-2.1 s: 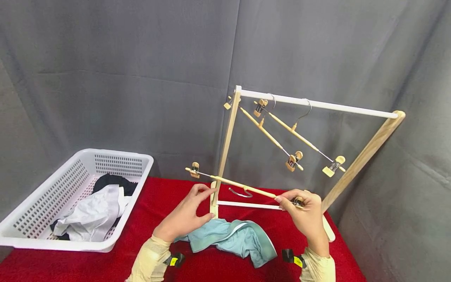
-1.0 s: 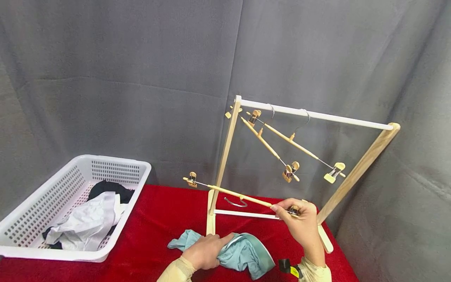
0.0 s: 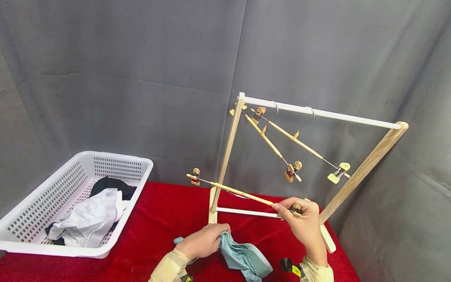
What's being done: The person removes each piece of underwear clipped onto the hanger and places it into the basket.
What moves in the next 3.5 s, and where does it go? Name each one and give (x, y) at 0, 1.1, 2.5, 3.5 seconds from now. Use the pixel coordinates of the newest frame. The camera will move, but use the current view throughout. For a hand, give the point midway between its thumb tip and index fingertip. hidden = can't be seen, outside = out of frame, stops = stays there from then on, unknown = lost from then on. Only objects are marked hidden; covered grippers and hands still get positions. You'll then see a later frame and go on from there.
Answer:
teal underwear: (236, 254) (221, 239) (175, 211) (102, 192)
left hand: (226, 234) (217, 219) (179, 192) (98, 171)

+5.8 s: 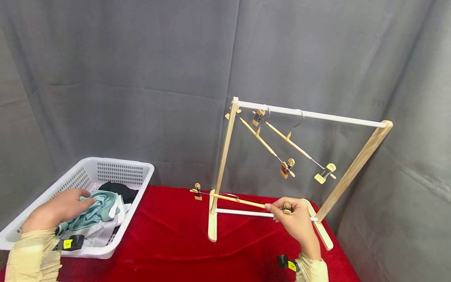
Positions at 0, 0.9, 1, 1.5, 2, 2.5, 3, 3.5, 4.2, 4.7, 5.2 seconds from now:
wooden clip hanger: (238, 201) (252, 205) (255, 206) (275, 212) (282, 212) (295, 202) (317, 191) (340, 183) (364, 147) (352, 142) (342, 146)
right hand: (267, 205) (282, 209) (284, 209) (303, 214) (309, 217) (319, 211) (336, 205) (357, 200) (376, 168) (363, 160) (352, 165)

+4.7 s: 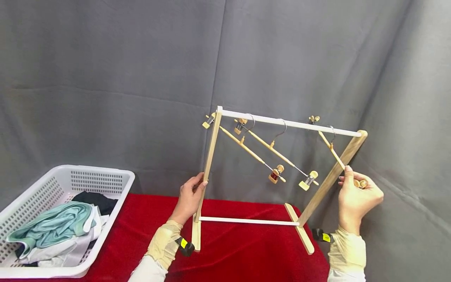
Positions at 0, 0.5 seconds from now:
wooden clip hanger: (331, 149) (322, 153)
right hand: (341, 167) (331, 171)

